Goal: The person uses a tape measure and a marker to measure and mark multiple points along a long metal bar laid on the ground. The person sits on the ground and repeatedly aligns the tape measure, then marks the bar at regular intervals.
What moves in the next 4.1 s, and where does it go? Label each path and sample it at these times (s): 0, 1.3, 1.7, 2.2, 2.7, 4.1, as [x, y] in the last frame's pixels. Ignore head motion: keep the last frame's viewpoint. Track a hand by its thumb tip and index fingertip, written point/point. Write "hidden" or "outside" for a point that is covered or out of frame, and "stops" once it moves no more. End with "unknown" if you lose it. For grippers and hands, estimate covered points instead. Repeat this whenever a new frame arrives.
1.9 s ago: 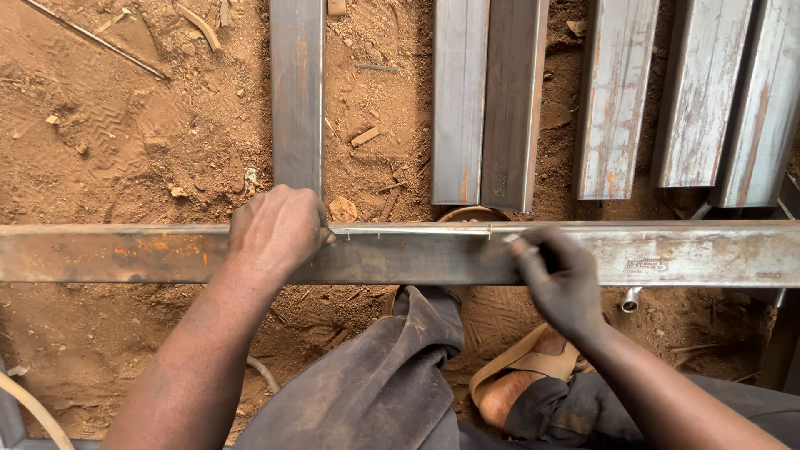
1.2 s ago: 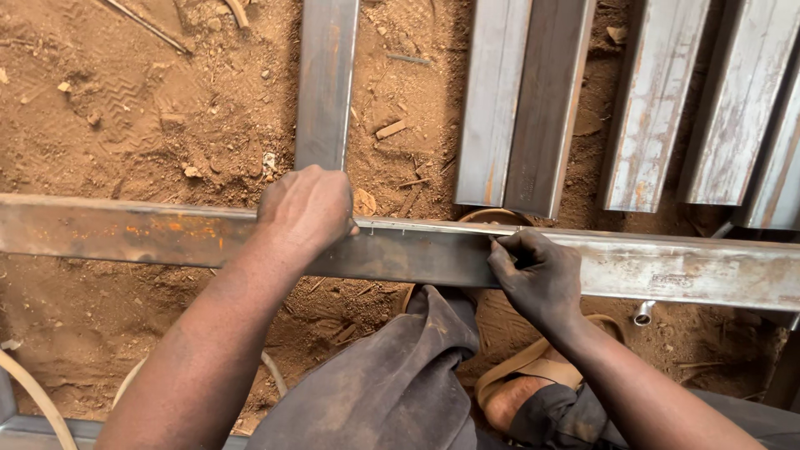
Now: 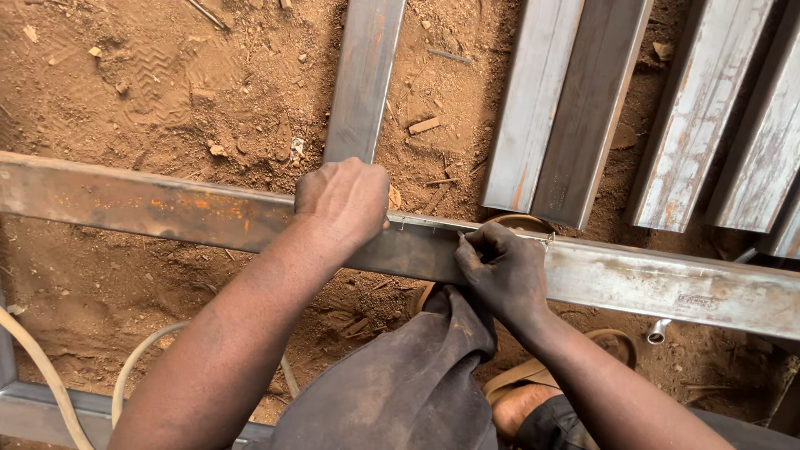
tape measure: [444, 224] [376, 214] [376, 215] [376, 214] [377, 214] [440, 188]
thin white marker stick: [464, 236] [455, 277] [455, 277] [454, 278] [453, 278] hidden
left hand: [377, 215]/[363, 205] [295, 218]/[294, 202] [298, 218]/[293, 204] [298, 217]/[293, 201] [295, 216]/[292, 203] [362, 202]/[351, 197]
right hand: [462, 242]/[469, 241] [459, 287]/[467, 284] [458, 288]/[469, 286] [455, 289]/[467, 285] [453, 290]/[468, 288] [557, 295]/[543, 273]

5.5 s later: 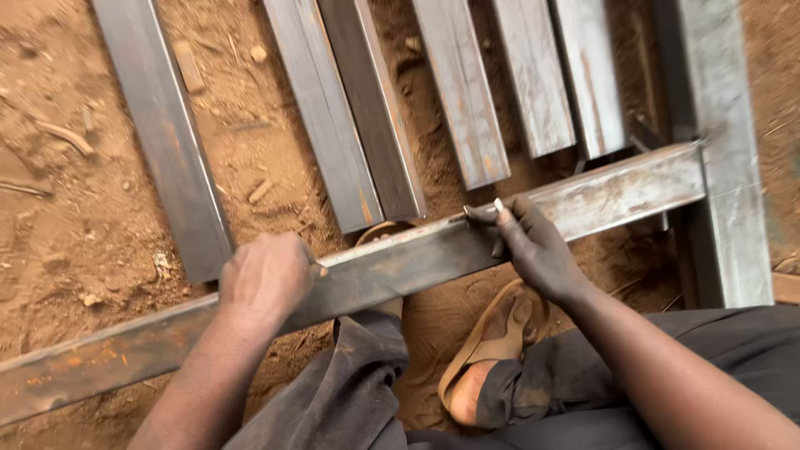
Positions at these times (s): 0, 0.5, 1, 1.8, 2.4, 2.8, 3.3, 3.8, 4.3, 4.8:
thin white marker stick: [499, 206] [499, 200] [498, 204] [456, 235] [457, 239] [490, 201] [454, 261] [466, 242] [460, 242] [460, 249]
right hand: [502, 211]/[491, 217] [502, 209]/[487, 215] [500, 216]/[503, 215] [451, 235]/[456, 233] [453, 242]/[459, 244] [490, 206]/[499, 207] [462, 270]/[460, 252] [466, 247]/[469, 239] [455, 245]/[459, 241] [455, 253]/[462, 256]

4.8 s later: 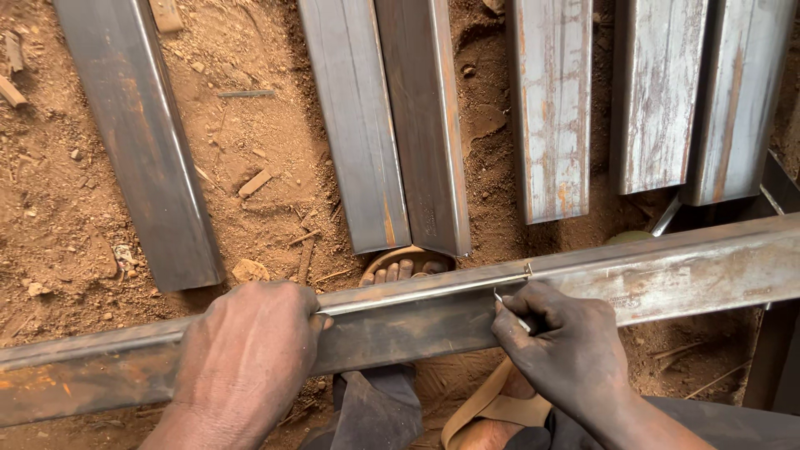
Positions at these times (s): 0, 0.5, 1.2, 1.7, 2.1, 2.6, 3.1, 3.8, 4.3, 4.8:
tape measure: [420, 294] [389, 300] [389, 301] [390, 301] [393, 298] [389, 298] [386, 300] [314, 314] [313, 310] [318, 309]
thin white marker stick: [508, 309] [539, 282] [542, 270] [570, 261] [460, 325] [430, 305] [432, 307] [464, 281] [457, 283] [406, 316]
left hand: [313, 321]/[299, 330] [284, 331]/[270, 333] [285, 333]/[272, 331] [286, 323]/[279, 320] [287, 318]/[266, 315] [269, 307]/[260, 310] [261, 303]/[259, 312] [213, 344]/[209, 331] [207, 345]/[202, 334] [203, 338]/[200, 332]
right hand: [500, 314]/[507, 316] [546, 292]/[543, 288] [551, 278]/[538, 277] [576, 269]/[574, 264] [470, 342]/[472, 328] [431, 315]/[439, 309] [437, 322]/[444, 315] [468, 294]/[475, 286] [464, 293]/[468, 284] [413, 331]/[416, 321]

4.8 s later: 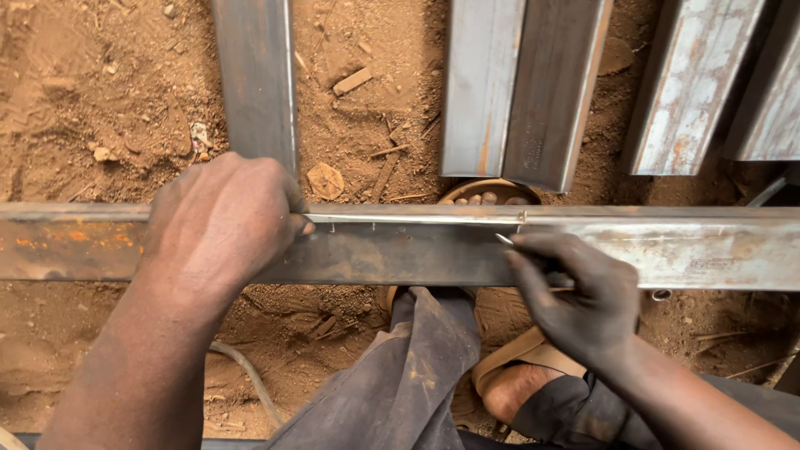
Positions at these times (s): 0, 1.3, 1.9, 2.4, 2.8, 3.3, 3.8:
tape measure: [410, 220] [409, 220] [379, 218] stops
thin white marker stick: [506, 240] [574, 215] [522, 213] [522, 210] [525, 207] [533, 215] [540, 216]
left hand: [296, 225]/[290, 220] [282, 209]/[283, 213] [262, 229]/[262, 219] [262, 226]/[264, 218] [259, 221]/[263, 217] [260, 222]/[261, 215] [266, 223]/[266, 216]
right hand: [512, 256]/[516, 246] [569, 219]/[578, 216] [530, 224]/[535, 217] [529, 222]/[534, 215] [534, 221]/[538, 212] [534, 220]/[542, 214] [544, 225]/[551, 217]

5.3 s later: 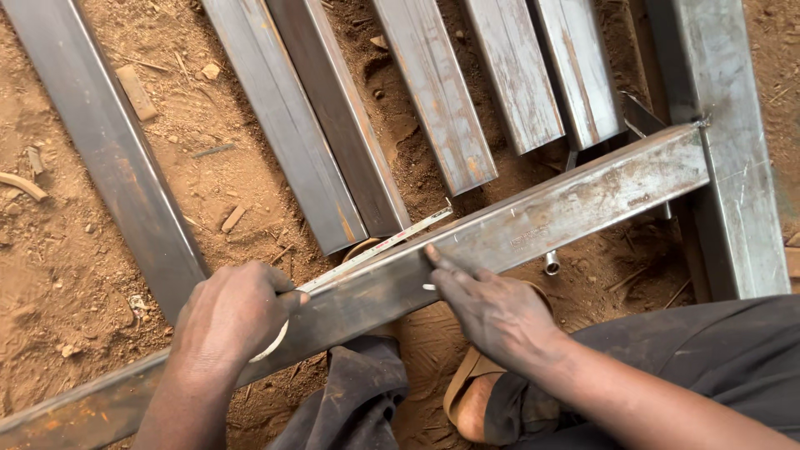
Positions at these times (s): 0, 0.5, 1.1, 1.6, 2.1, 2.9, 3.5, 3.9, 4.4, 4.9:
tape measure: [372, 251] [373, 262] [377, 262] [377, 261] [378, 259] [408, 247] [419, 243] [419, 242] [401, 249] [368, 266]
thin white marker stick: [430, 288] [455, 264] [487, 211] [494, 209] [503, 198] [516, 182] [525, 177] [523, 176] [482, 187] [476, 224]
left hand: [306, 299]/[291, 299] [301, 299]/[291, 303] [302, 305]/[291, 307] [300, 301]/[296, 302] [304, 296]/[293, 298] [316, 296]/[305, 294] [328, 294]/[310, 300] [325, 294]/[310, 299] [308, 302]/[295, 306] [285, 314]/[271, 312]
right hand: [462, 287]/[443, 267] [481, 271]/[463, 246] [492, 216]/[488, 220] [502, 215]/[500, 217] [469, 230]/[461, 217] [514, 199]/[519, 189] [523, 193]/[534, 184] [523, 195]/[530, 181] [484, 213]/[467, 194] [487, 242]/[463, 218]

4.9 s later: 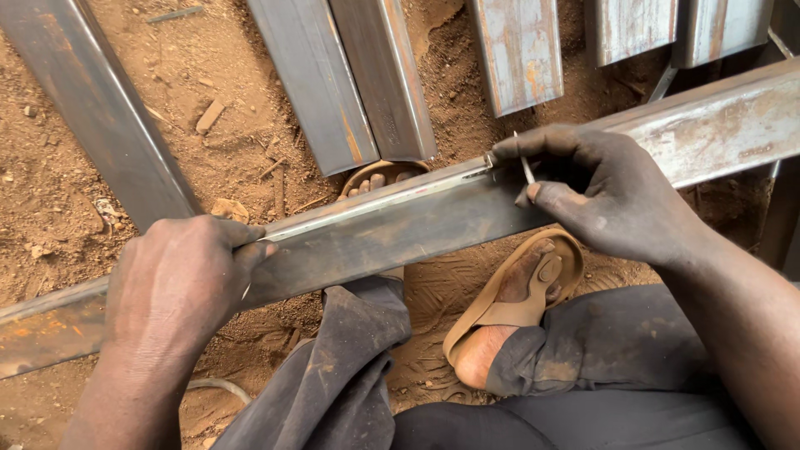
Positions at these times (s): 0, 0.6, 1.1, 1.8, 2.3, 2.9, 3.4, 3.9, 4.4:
tape measure: [375, 204] [376, 204] [380, 200] [383, 203] [381, 201] [382, 202] [347, 220] stops
thin white marker stick: [525, 164] [531, 163] [482, 189] [482, 194] [480, 196] [522, 146] [500, 163] [512, 152] [503, 153]
left hand: [269, 252]/[254, 246] [270, 250]/[258, 251] [269, 248]/[253, 248] [269, 252]/[250, 255] [269, 253]/[250, 261] [265, 253]/[253, 258] [235, 262]/[223, 257] stops
right hand: [536, 191]/[508, 154] [538, 183]/[510, 153] [493, 200]/[498, 187] [470, 192]/[481, 184] [473, 195]/[481, 196] [531, 142]/[537, 147] [506, 167]/[511, 167] [512, 157]/[520, 153] [503, 157]/[507, 159]

